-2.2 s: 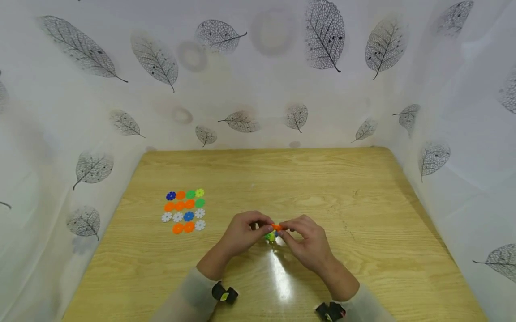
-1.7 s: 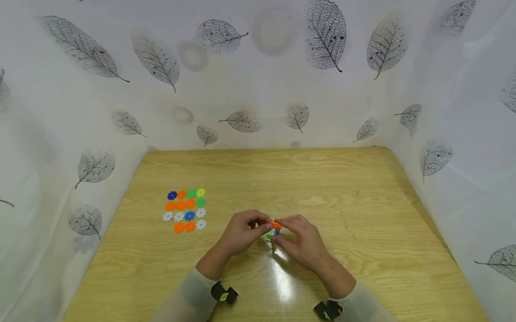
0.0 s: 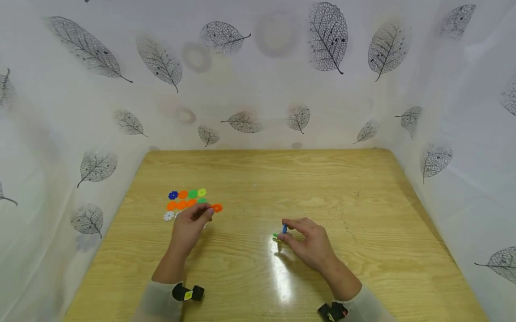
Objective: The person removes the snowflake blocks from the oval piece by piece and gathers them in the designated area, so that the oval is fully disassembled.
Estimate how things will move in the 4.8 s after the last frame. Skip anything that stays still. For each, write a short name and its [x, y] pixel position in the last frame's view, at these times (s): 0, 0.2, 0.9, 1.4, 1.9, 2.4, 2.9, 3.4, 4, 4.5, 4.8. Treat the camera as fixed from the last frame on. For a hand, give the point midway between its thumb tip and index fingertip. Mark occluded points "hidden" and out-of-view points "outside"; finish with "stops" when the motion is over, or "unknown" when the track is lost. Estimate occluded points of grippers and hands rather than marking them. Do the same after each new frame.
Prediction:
orange snowflake block: [217, 207] [211, 209] [181, 219] [170, 225] stops
left hand: [213, 209] [206, 211] [176, 219] [164, 226] [162, 227] [162, 227] [172, 218] [204, 213] [251, 220] [271, 227] [276, 232]

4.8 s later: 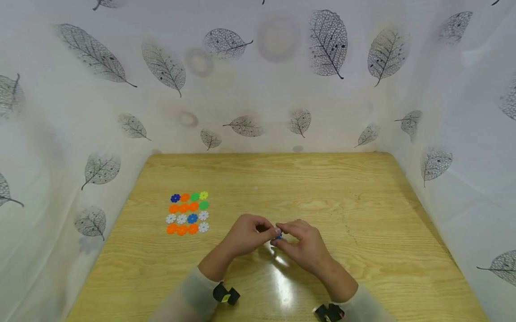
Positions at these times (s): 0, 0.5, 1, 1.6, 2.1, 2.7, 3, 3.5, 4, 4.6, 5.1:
blue snowflake block: [279, 235] [274, 230] [271, 227] [242, 213] [228, 222] [208, 237] [204, 238] [193, 240] stops
left hand: [278, 234] [271, 230] [265, 224] [238, 213] [225, 221] [203, 236] [198, 237] [187, 239] [186, 239] [187, 237] [199, 230]
right hand: [274, 236] [276, 235] [279, 236] [286, 234] stops

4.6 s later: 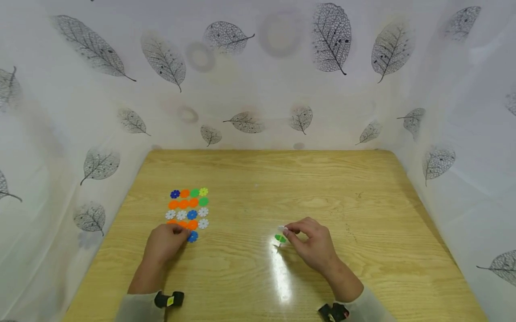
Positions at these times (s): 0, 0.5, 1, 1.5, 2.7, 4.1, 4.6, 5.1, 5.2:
white snowflake block: [281, 228] [282, 229] [282, 229] [282, 229] [275, 230] [266, 218] [252, 212] [237, 216] [234, 218]
left hand: [186, 234] [199, 227] [221, 222] [240, 222] [274, 230] [262, 220] [249, 214] [233, 217] [231, 218]
right hand: [284, 233] [285, 232] [284, 233] [284, 232] [278, 233] stops

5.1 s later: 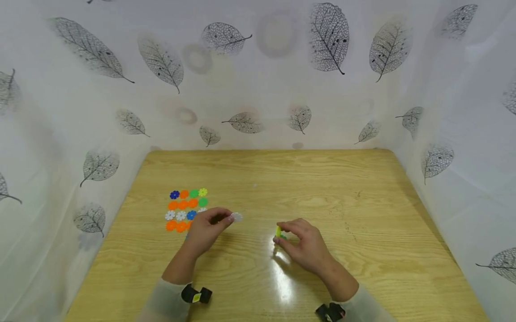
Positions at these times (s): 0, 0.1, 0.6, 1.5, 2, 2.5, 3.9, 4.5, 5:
white snowflake block: [236, 216] [233, 218] [221, 223] [189, 229] [181, 233] [181, 237] stops
left hand: [233, 217] [230, 218] [217, 224] [184, 227] [176, 233] [174, 236] [176, 236] [186, 229] [198, 224]

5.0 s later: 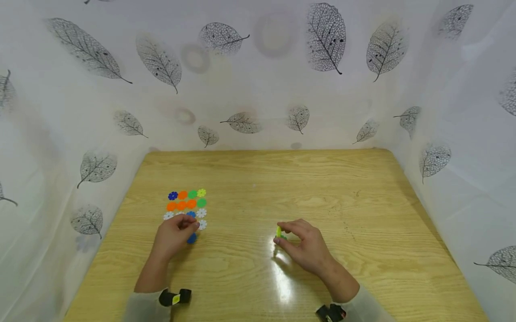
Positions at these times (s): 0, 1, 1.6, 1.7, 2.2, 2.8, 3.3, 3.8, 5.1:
yellow snowflake block: [279, 232] [279, 232] [279, 232] [279, 232] [279, 233] [278, 233] [277, 233] [275, 234] [267, 231]
green snowflake block: [284, 237] [284, 237] [284, 237] [284, 238] [284, 238] [283, 238] [283, 239] [282, 239] [273, 235]
left hand: [196, 224] [216, 223] [228, 225] [230, 225] [240, 229] [255, 231] [265, 234] [270, 235] [261, 233]

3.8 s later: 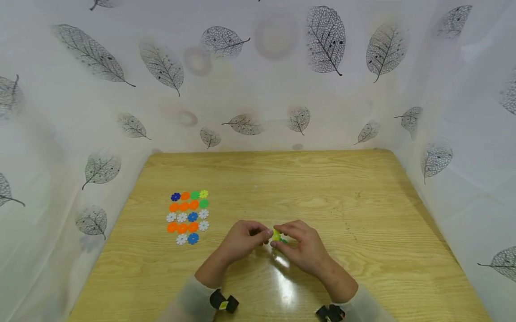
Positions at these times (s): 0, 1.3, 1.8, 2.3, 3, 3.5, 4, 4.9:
yellow snowflake block: [276, 234] [268, 231] [267, 233] [245, 221] [226, 222] [198, 224] [172, 233] hidden
green snowflake block: [283, 239] [274, 235] [273, 236] [279, 233] [274, 233] [257, 231] [229, 233] hidden
left hand: [271, 236] [263, 233] [259, 233] [240, 222] [221, 223] [193, 225] [167, 234] unknown
right hand: [273, 238] [275, 239] [274, 241] [281, 238] [276, 237] [258, 234] [230, 233] unknown

